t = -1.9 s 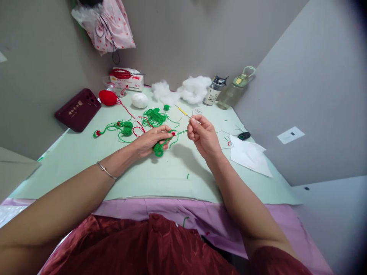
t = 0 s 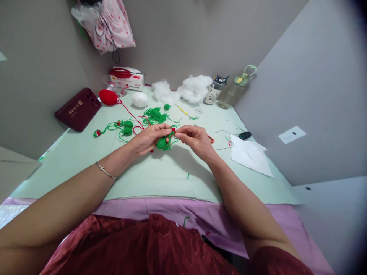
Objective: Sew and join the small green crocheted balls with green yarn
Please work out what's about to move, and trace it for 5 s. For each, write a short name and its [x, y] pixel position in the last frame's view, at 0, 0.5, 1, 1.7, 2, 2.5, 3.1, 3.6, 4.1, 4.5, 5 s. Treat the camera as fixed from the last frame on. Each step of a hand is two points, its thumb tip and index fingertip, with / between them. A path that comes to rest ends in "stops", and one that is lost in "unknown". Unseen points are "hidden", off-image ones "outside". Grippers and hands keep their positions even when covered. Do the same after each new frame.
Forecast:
left hand: [174, 131]/[170, 134] [178, 136]/[170, 137] [174, 139]/[168, 138] [172, 128]/[168, 131] [172, 126]/[168, 129] [175, 133]/[170, 134] [175, 132]/[170, 133] [174, 131]/[169, 131] [175, 132]/[173, 133] [178, 142]/[172, 145] [179, 141]/[172, 145]
right hand: [175, 134]/[176, 137] [174, 136]/[173, 139] [175, 132]/[173, 137] [183, 126]/[184, 131] [178, 134]/[178, 138] [176, 134]/[177, 138] [175, 133]/[176, 136] [175, 133]/[175, 133] [174, 137]/[175, 131] [175, 137]/[175, 139] [177, 133]/[178, 135]

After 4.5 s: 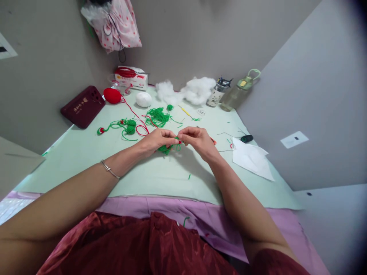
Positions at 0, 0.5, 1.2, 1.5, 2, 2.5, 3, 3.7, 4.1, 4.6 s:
green crocheted ball cluster with red flower: [167, 149] [167, 148] [167, 149] [165, 149] [163, 141] [163, 142] [164, 142] [167, 151] stops
left hand: [181, 143]/[175, 144] [182, 141]/[175, 145] [182, 142]/[178, 144] [182, 141]/[179, 142] [176, 132]/[176, 131] [177, 135]/[176, 134] [178, 134]/[173, 135] [177, 145]/[176, 147] stops
right hand: [178, 137]/[178, 139] [180, 133]/[182, 135] [192, 121]/[195, 126] [199, 116]/[201, 121] [183, 133]/[183, 136] [182, 135]/[182, 139] [181, 134]/[180, 135] [178, 140]/[178, 143] [179, 134]/[179, 137] [181, 132]/[183, 136]

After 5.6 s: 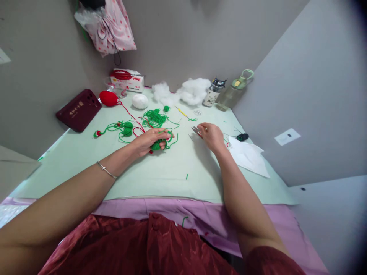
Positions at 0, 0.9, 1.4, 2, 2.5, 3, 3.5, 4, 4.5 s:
green crocheted ball cluster with red flower: [158, 145] [160, 144] [161, 145] [160, 146] [171, 149] stops
orange thread snips: hidden [179, 131] [176, 133] [198, 129] [201, 130] stops
small green crocheted ball: [128, 125] [128, 125] [128, 125] [128, 125] [128, 125] [128, 125] [128, 125] [176, 125] [165, 116]
left hand: [174, 137]/[172, 138] [174, 133]/[169, 136] [174, 134]/[168, 137] [175, 134]/[173, 137] [156, 126]/[157, 127] unknown

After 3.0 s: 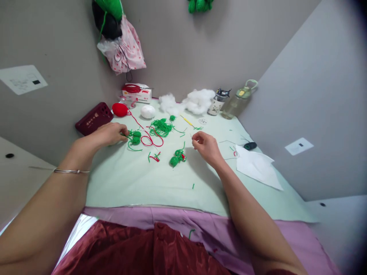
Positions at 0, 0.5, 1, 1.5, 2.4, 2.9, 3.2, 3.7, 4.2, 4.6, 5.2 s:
green crocheted ball cluster with red flower: [177, 158] [177, 158] [177, 158] [177, 158] [173, 151] [172, 147] [173, 142] [173, 146] [172, 146] [173, 148] [173, 151]
small green crocheted ball: [138, 135] [138, 135] [182, 136] [172, 126] hidden hidden hidden hidden hidden hidden hidden
right hand: [195, 143]/[193, 142] [193, 138]/[192, 137] [177, 143]/[176, 145] [171, 140]/[170, 144] [165, 129]/[165, 135] [164, 131]/[163, 136] [170, 129]/[171, 134] [169, 135]/[167, 138] [167, 135]/[165, 141] [168, 137]/[167, 142] [168, 137]/[169, 145]

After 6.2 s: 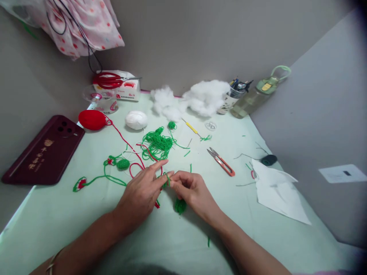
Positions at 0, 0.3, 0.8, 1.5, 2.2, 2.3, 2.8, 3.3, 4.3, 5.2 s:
left hand: [156, 182]/[171, 175] [159, 176]/[164, 175] [161, 178]/[161, 179] [161, 179]/[157, 183] [163, 178]/[161, 181] [163, 179]/[160, 182] [161, 181]/[157, 185] [163, 177]/[161, 181] [165, 179]/[165, 182] [166, 178]/[166, 178]
right hand: [168, 180]/[170, 188] [171, 179]/[170, 186] [169, 184]/[165, 189] [169, 186]/[165, 190] [170, 185]/[166, 190] [170, 186]/[166, 190] [171, 185]/[167, 190] [169, 186]/[166, 187] [165, 189]/[167, 185] [175, 182]/[171, 183]

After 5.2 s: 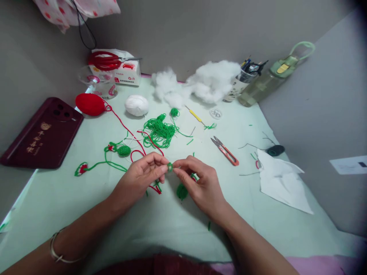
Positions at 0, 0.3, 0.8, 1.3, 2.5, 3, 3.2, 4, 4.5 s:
small green crocheted ball: [169, 167] [165, 171] [158, 178] [163, 174] hidden hidden hidden hidden [164, 171]
left hand: [168, 164]/[168, 165] [168, 166]/[165, 171] [164, 163]/[164, 167] [165, 162]/[173, 169] [167, 175]/[177, 175] [168, 174]/[179, 161] [166, 173]/[180, 159] [161, 172]/[178, 161] [159, 168]/[172, 165]
right hand: [178, 168]/[173, 169] [190, 158]/[190, 161] [180, 169]/[181, 176] [169, 188]/[164, 191] [176, 171]/[174, 183] [175, 169]/[171, 177] [176, 168]/[172, 176] [174, 167]/[174, 175] [176, 164]/[174, 172]

